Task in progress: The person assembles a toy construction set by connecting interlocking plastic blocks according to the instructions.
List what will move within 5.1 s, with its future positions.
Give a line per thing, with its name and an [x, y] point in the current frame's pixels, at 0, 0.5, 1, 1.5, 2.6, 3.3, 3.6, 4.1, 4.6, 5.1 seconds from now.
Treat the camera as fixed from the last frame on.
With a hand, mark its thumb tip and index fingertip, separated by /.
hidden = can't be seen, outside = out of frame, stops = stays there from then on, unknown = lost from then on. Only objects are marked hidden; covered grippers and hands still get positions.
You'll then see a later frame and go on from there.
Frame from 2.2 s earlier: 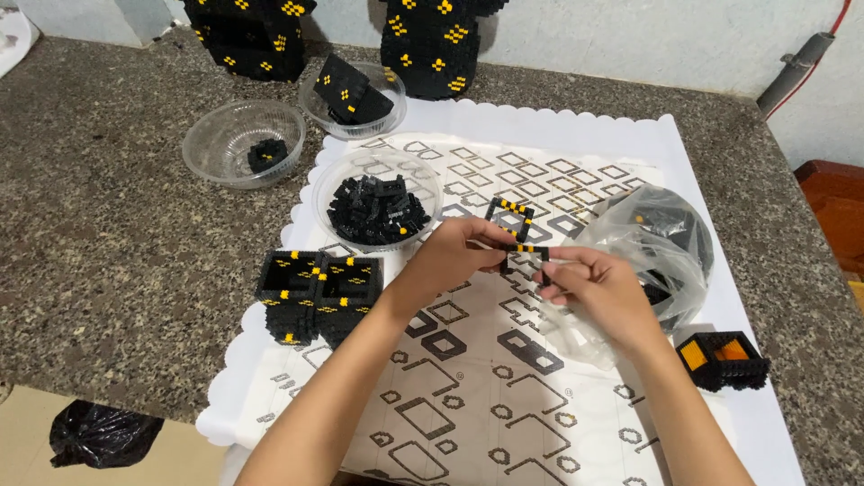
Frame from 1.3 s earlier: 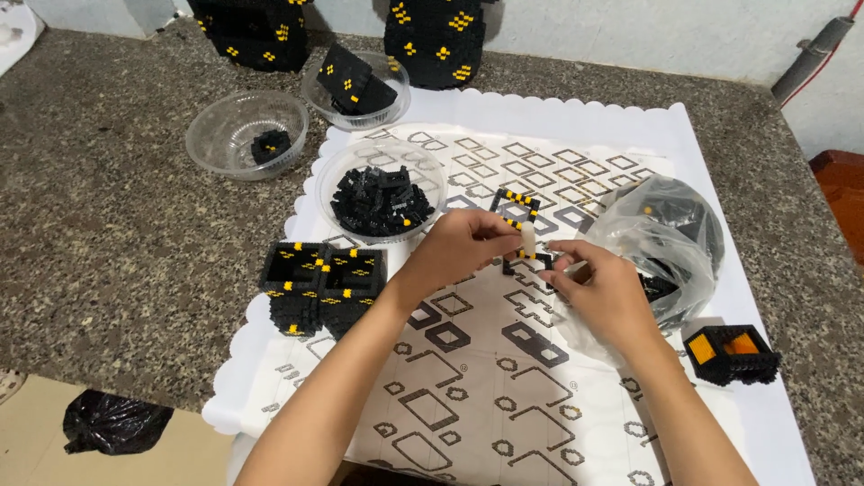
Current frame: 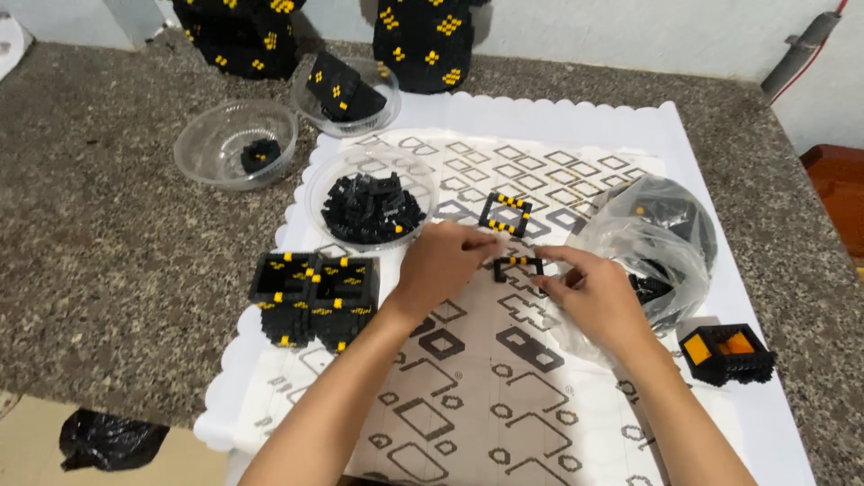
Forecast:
white plastic brick tool: [502, 243] [517, 234] [514, 223] [492, 229] [499, 248] [507, 242] [506, 233] [512, 237] [509, 243] [516, 248]
left hand: [494, 248]/[496, 237] [515, 236]/[513, 223] [508, 226]/[507, 211] [485, 227]/[484, 220] [497, 244]/[499, 233] [500, 240]/[499, 236] [500, 234]/[499, 233] [509, 238]/[507, 238] [490, 236]/[493, 226] [500, 248]/[508, 234]
right hand: [539, 284]/[533, 255] [540, 285]/[535, 253] [537, 306]/[540, 251] [550, 296]/[543, 235] [568, 267]/[555, 242] [538, 300]/[532, 253] [538, 299]/[533, 253] [538, 298]/[531, 253] [538, 298]/[537, 249] [540, 292]/[534, 246]

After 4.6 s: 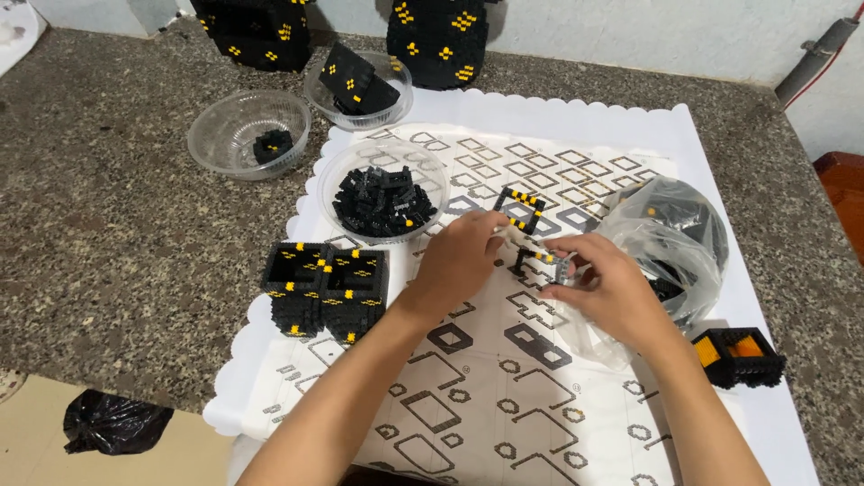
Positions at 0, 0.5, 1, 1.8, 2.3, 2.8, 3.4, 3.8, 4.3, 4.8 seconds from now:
U-shaped black and yellow block frame: [540, 259] [545, 261] [547, 264] [548, 255] [552, 245] [561, 264] [545, 267] [556, 274] [556, 275] [569, 268]
white plastic brick tool: [520, 240] [528, 246] [536, 252] hidden hidden hidden hidden hidden hidden hidden
left hand: [501, 233]/[505, 223] [512, 245]/[520, 232] [521, 259]/[527, 242] [528, 249]/[533, 237] [523, 243]/[526, 227] [531, 253]/[541, 237] [548, 252]/[543, 232] [551, 255]/[548, 237] [547, 256]/[546, 240] [535, 228]/[537, 212]
right hand: [548, 297]/[548, 247] [551, 290]/[545, 244] [550, 289]/[548, 244] [551, 279]/[552, 237] [590, 245]/[597, 221] [593, 243]/[581, 242] [558, 266]/[555, 251] [561, 255]/[563, 236] [564, 259]/[566, 234] [577, 240]/[574, 224]

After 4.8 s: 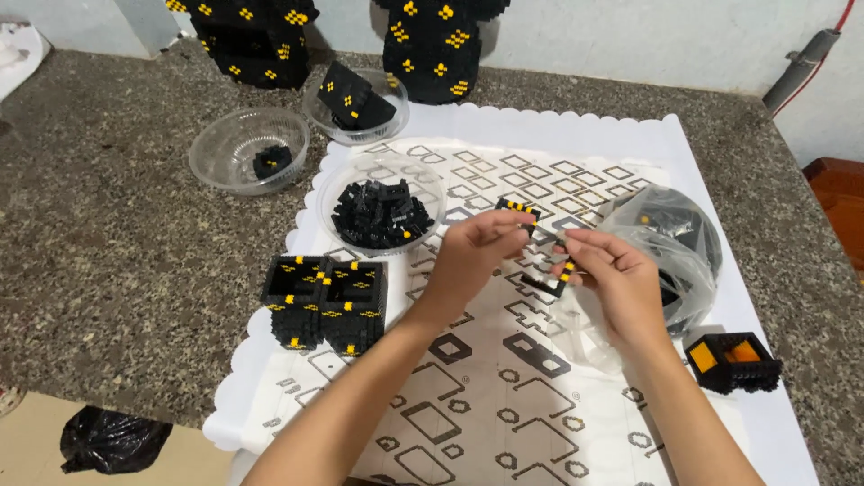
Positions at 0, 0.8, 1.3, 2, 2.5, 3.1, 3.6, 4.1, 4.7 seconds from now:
U-shaped black and yellow block frame: [562, 274] [563, 272] [568, 271] [566, 269] [564, 277] [541, 254] [540, 244] stops
left hand: [527, 236]/[529, 219] [521, 225]/[511, 219] [520, 231]/[517, 218] [504, 250]/[515, 239] [524, 249]/[526, 242] [517, 242]/[528, 224] stops
right hand: [568, 247]/[565, 230] [567, 251]/[571, 229] [575, 250]/[574, 230] [578, 246]/[574, 229] [568, 252]/[565, 236] [631, 237]/[629, 275] [624, 288]/[607, 247] [635, 276]/[616, 252] [640, 286]/[612, 260]

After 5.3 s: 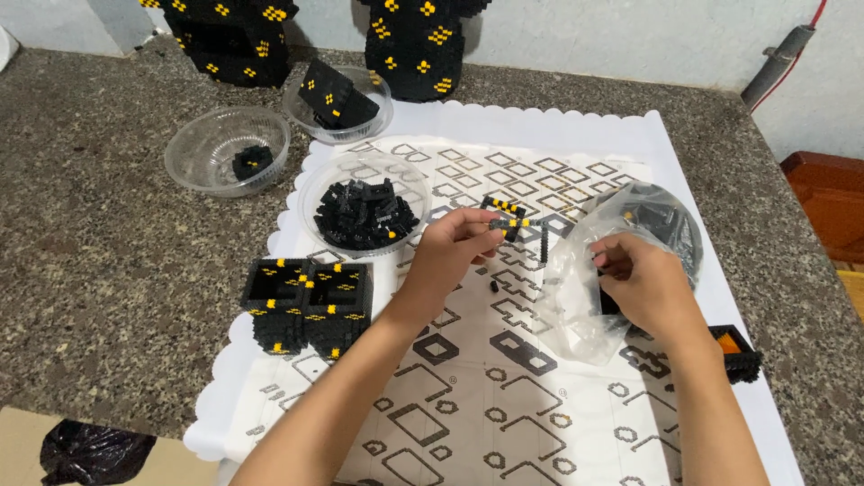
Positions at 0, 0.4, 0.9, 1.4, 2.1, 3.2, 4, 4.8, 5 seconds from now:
left hand: [505, 235]/[497, 221] [500, 234]/[494, 222] [514, 249]/[506, 233] stops
right hand: [608, 281]/[596, 256] [571, 281]/[567, 230] [520, 284]/[530, 233] [519, 283]/[531, 238] [520, 281]/[538, 233] [517, 283]/[538, 236] stops

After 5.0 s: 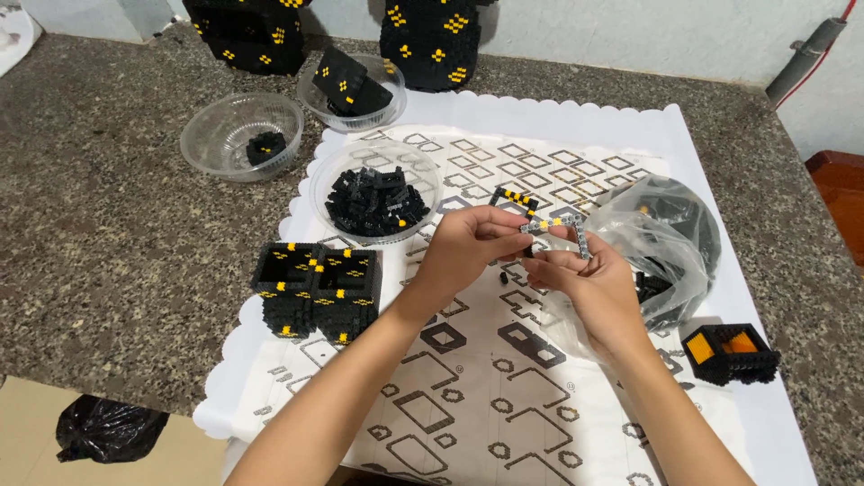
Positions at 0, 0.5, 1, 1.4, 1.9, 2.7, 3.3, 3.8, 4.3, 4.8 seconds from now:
U-shaped black and yellow block frame: [552, 225] [552, 226] [553, 227] [546, 240] [531, 263] [532, 267] [535, 261] [537, 258] [553, 244] [541, 260]
white plastic brick tool: hidden hidden hidden hidden hidden [529, 257] [529, 226] [516, 217] hidden hidden
left hand: [528, 241]/[524, 226] [529, 241]/[524, 225] [528, 244]/[526, 225] [526, 248]/[529, 234] [486, 248]/[486, 243] [517, 260]/[518, 250] [517, 234]/[520, 226] [514, 221]/[513, 219] [519, 273]/[513, 260] [503, 259]/[512, 252]
right hand: [533, 269]/[551, 234] [532, 271]/[549, 230] [532, 272]/[554, 233] [552, 239]/[549, 226] [539, 264]/[536, 259] [545, 274]/[539, 252] [549, 271]/[546, 249] [548, 268]/[548, 246] [563, 266]/[558, 245] [554, 281]/[549, 251]

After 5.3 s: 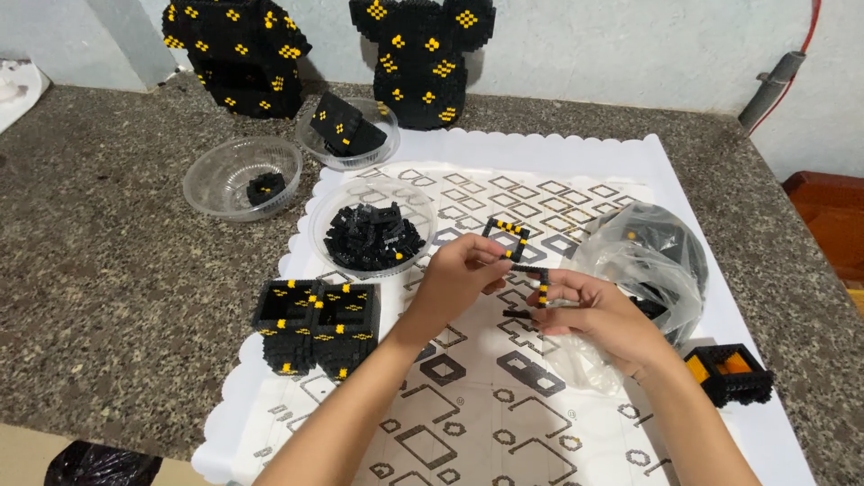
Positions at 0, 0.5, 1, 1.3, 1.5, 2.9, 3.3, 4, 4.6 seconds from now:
U-shaped black and yellow block frame: [539, 288] [539, 284] [541, 284] [539, 286] [538, 287] [552, 294] stops
left hand: [505, 269]/[500, 258] [506, 256]/[502, 245] [508, 263]/[505, 249] [512, 271]/[509, 257] [511, 271]/[509, 260] [519, 272]/[522, 257] [523, 275]/[526, 258] stops
right hand: [538, 320]/[530, 279] [541, 312]/[532, 271] [543, 310]/[532, 271] [541, 315]/[530, 275] [542, 314]/[531, 278] [549, 276]/[541, 257] [547, 277]/[547, 263] stops

